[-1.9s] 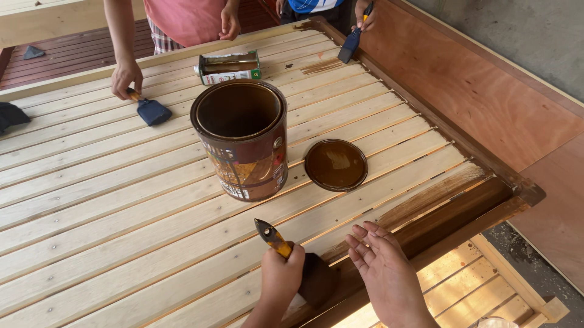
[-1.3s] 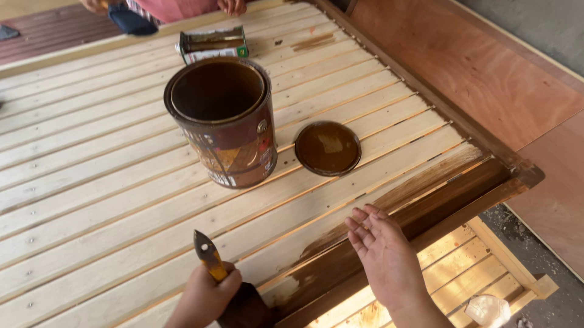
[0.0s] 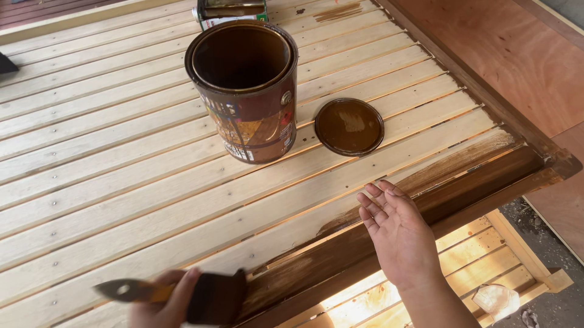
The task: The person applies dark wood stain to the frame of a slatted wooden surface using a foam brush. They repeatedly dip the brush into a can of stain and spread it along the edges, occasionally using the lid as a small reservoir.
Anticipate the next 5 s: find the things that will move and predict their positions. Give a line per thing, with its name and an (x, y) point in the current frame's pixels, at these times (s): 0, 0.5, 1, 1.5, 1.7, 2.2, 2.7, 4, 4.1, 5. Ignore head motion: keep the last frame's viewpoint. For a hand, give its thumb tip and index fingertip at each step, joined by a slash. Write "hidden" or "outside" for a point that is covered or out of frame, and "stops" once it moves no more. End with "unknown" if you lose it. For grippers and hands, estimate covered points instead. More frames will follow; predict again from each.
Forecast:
paintbrush with yellow and black handle: (182, 293) (225, 285) (184, 309) (342, 222) (389, 202) (377, 203) (175, 295) (468, 163) (486, 158) (404, 195)
left hand: (196, 270)/(195, 275) (234, 265)/(240, 266) (197, 282)/(205, 281) (349, 211)/(350, 211) (397, 190)/(396, 192) (388, 194)/(385, 193) (184, 282)/(190, 280) (480, 154)/(480, 153) (497, 149)/(495, 149) (418, 194)/(414, 192)
right hand: (393, 192)/(382, 184) (399, 194)/(388, 187) (384, 192)/(373, 184) (455, 201)/(441, 193) (493, 207)/(479, 199) (497, 206)/(481, 197) (378, 254)/(369, 239) (528, 233)/(512, 223) (536, 237)/(521, 225) (469, 248)/(457, 235)

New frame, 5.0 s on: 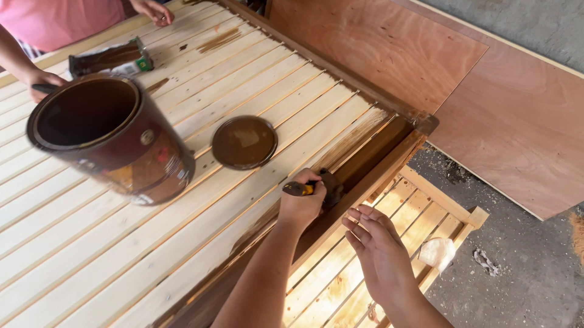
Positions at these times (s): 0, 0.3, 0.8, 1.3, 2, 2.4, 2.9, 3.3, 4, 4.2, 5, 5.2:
paintbrush with yellow and black handle: (314, 189) (247, 240) outside outside (218, 162) (243, 164) (245, 172) (250, 171) (199, 215) (148, 264) outside outside
round stain can lid: (244, 143) (244, 143) (244, 143) (244, 143) (244, 143) (252, 148) (263, 159) stops
left hand: (325, 183)/(321, 184) (259, 236)/(257, 234) outside outside (229, 164)/(216, 153) (245, 170)/(247, 158) (251, 177)/(247, 162) (256, 174)/(251, 161) (190, 203)/(199, 217) (131, 252)/(147, 268) outside outside
right hand: (368, 218)/(361, 210) (326, 244)/(322, 233) (243, 290)/(241, 273) (241, 287)/(241, 274) (329, 202)/(321, 192) (352, 187)/(343, 180) (317, 164)/(308, 170) (307, 154)/(302, 168) (310, 160)/(306, 163) (290, 176)/(285, 177) (170, 273)/(174, 264) (166, 274)/(171, 264)

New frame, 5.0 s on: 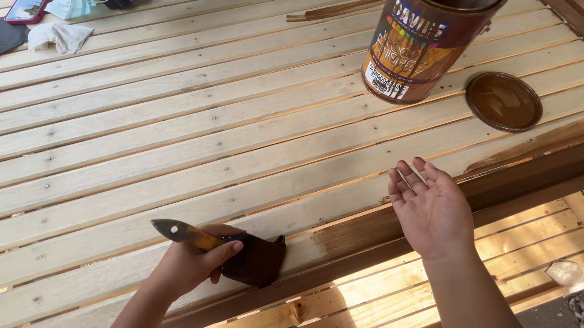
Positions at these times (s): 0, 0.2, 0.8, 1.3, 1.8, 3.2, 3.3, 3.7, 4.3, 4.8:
paintbrush with yellow and black handle: (224, 249) (193, 260) (204, 265) (309, 240) (103, 297) (141, 269) (149, 262) (287, 217) (418, 178) (185, 250)
left hand: (241, 241)/(239, 237) (212, 254)/(212, 249) (220, 253)/(226, 247) (324, 232)/(322, 225) (124, 282)/(121, 281) (169, 261)/(165, 247) (171, 257)/(170, 242) (301, 219)/(298, 203) (432, 183)/(423, 168) (204, 250)/(198, 235)
right hand: (428, 166)/(415, 162) (429, 164)/(414, 160) (415, 165)/(399, 159) (427, 156)/(409, 151) (410, 145)/(391, 143) (422, 166)/(406, 158) (423, 172)/(408, 164) (472, 194)/(457, 186) (539, 222)/(517, 211) (465, 205)/(448, 194)

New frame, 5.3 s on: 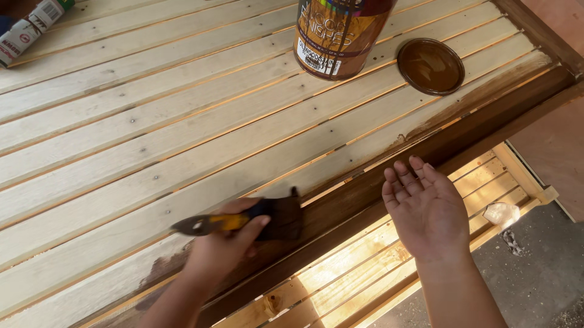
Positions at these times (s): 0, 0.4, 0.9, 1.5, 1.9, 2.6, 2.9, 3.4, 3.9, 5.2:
paintbrush with yellow and black handle: (248, 220) (312, 201) (250, 284) (350, 201) (375, 196) (393, 133) (463, 135) (360, 192) (133, 299) (275, 200)
left hand: (265, 222)/(256, 205) (332, 204)/(328, 189) (277, 270)/(280, 262) (362, 209)/(363, 204) (382, 204)/(384, 186) (417, 134)/(412, 116) (481, 138)/(471, 139) (378, 197)/(383, 186) (166, 301)/(182, 274) (292, 184)/(289, 209)
right hand: (428, 165)/(413, 160) (436, 142)/(423, 142) (413, 133)/(402, 134) (438, 132)/(423, 134) (531, 130)/(517, 129) (542, 162)/(517, 151) (571, 175)/(543, 167) (516, 147)/(495, 141) (449, 139)/(431, 140) (408, 192)/(390, 193)

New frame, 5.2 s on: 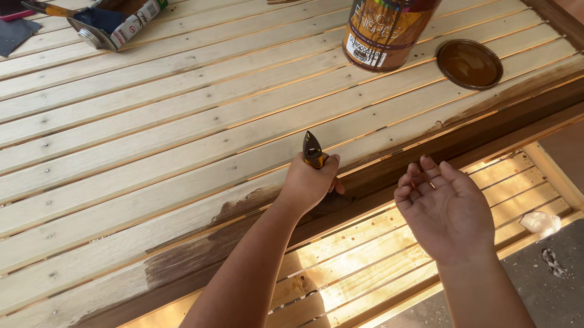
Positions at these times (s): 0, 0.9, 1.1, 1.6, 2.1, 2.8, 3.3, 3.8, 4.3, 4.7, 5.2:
paintbrush with yellow and black handle: (320, 169) outside outside (109, 272) (55, 299) outside (113, 275) (276, 189) outside (212, 217) (329, 173)
left hand: (337, 156)/(332, 178) outside/(6, 289) outside/(15, 294) (119, 254)/(137, 250) (67, 273)/(85, 269) outside/(12, 299) (129, 272)/(108, 281) (285, 179)/(280, 193) (6, 281)/(4, 312) (212, 225)/(207, 233) (338, 163)/(335, 172)
right hand: (445, 163)/(427, 164) (258, 209)/(244, 207) (256, 210)/(244, 206) (268, 204)/(256, 201) (276, 189)/(265, 187) (277, 200)/(264, 197) (332, 192)/(319, 190) (396, 152)/(381, 153) (355, 140)/(340, 142) (380, 142)/(366, 142) (426, 152)/(407, 152)

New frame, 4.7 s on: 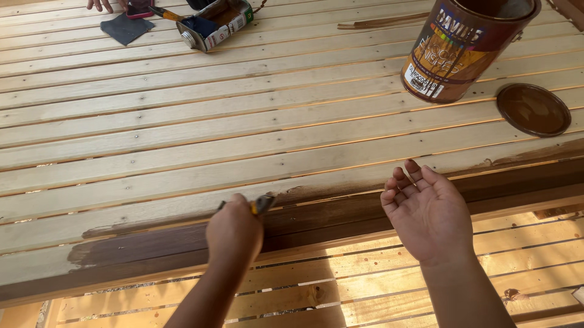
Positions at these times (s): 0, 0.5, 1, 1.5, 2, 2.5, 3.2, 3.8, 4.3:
paintbrush with yellow and black handle: (252, 207) (367, 190) (69, 233) (212, 223) (414, 183) (465, 170) (297, 193) (173, 219) (243, 199)
left hand: (251, 214)/(245, 220) (378, 182)/(373, 190) (87, 222)/(85, 235) (221, 225)/(201, 227) (431, 180)/(415, 187) (486, 170)/(486, 168) (316, 198)/(321, 195) (182, 198)/(188, 194) (261, 198)/(269, 199)
right hand: (424, 168)/(409, 166) (471, 186)/(451, 183) (359, 203)/(347, 200) (385, 238)/(377, 233) (480, 239)/(465, 231) (540, 264)/(524, 255) (396, 255)/(388, 245) (321, 252)/(312, 242) (353, 249)/(342, 238)

